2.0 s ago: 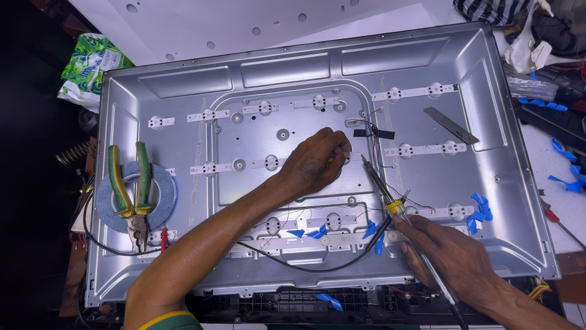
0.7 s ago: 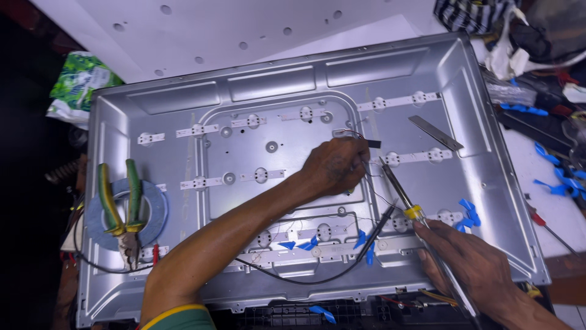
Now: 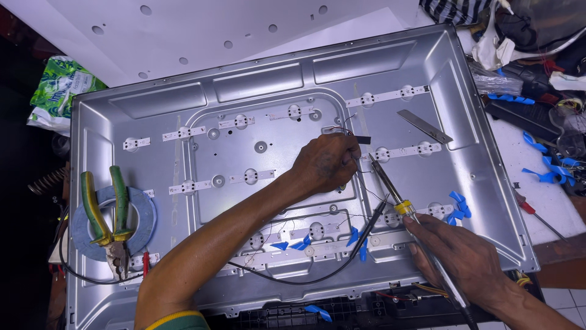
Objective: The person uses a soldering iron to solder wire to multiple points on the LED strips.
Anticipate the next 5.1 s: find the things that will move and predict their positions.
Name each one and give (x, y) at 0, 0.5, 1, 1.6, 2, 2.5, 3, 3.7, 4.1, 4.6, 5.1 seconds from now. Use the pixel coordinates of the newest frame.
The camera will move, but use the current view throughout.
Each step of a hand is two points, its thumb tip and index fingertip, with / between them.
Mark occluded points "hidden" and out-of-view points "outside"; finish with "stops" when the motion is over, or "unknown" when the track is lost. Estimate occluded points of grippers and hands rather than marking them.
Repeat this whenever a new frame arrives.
blue and yellow solder wire spool: hidden hidden hidden (331, 196) (330, 195) (332, 196) (340, 187) (336, 182) (338, 175) (331, 156) hidden
left hand: (348, 163)/(355, 158) (348, 162)/(355, 157) (349, 166)/(356, 161) (342, 177)/(352, 173) (341, 175)/(353, 168) (347, 174)/(352, 176) (353, 159)/(358, 156) (350, 156)/(352, 160) (357, 149)/(357, 151) (341, 152)/(351, 151) (350, 155)/(358, 143)

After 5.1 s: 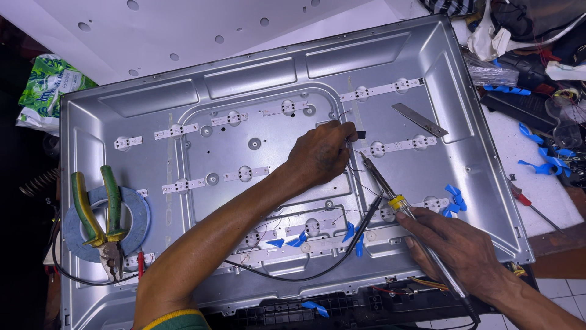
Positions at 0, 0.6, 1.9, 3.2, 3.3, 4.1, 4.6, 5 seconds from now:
soldering iron with yellow collar: (396, 203) (396, 203) (397, 204) (403, 206) (417, 202) (445, 204) (407, 198) (361, 175)
blue and yellow solder wire spool: hidden hidden hidden hidden hidden hidden (273, 171) (240, 178)
left hand: (344, 150)/(353, 138) (344, 151)/(352, 141) (339, 152)/(346, 146) (342, 147)/(349, 148) (345, 146)/(355, 143) (357, 134)/(366, 127) (289, 169)/(294, 162) (260, 171)/(261, 169)
right hand: (410, 238)/(400, 219) (409, 237)/(400, 219) (410, 238)/(400, 219) (416, 241)/(407, 223) (427, 240)/(422, 222) (450, 242)/(450, 221) (416, 238)/(412, 215) (373, 215)/(368, 190)

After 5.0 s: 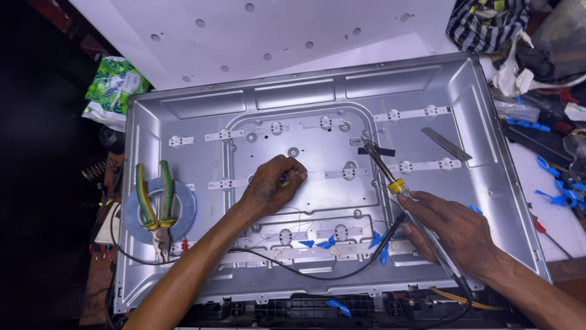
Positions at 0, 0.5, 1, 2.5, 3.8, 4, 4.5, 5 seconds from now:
soldering iron with yellow collar: (396, 187) (373, 134) (274, 157) (222, 149) (225, 164) stops
blue and yellow solder wire spool: (284, 181) (261, 174) (208, 168) hidden hidden hidden hidden (181, 153)
left hand: (302, 176)/(302, 175) (271, 170)/(280, 164) (219, 157)/(222, 148) (185, 147)/(182, 136) (190, 149)/(186, 135) (192, 148)/(187, 134) (188, 150)/(182, 135) (186, 151)/(183, 139)
right hand: (405, 224)/(403, 201) (387, 174)/(385, 147) (291, 179)/(279, 161) (240, 165)/(231, 149) (242, 185)/(228, 173) stops

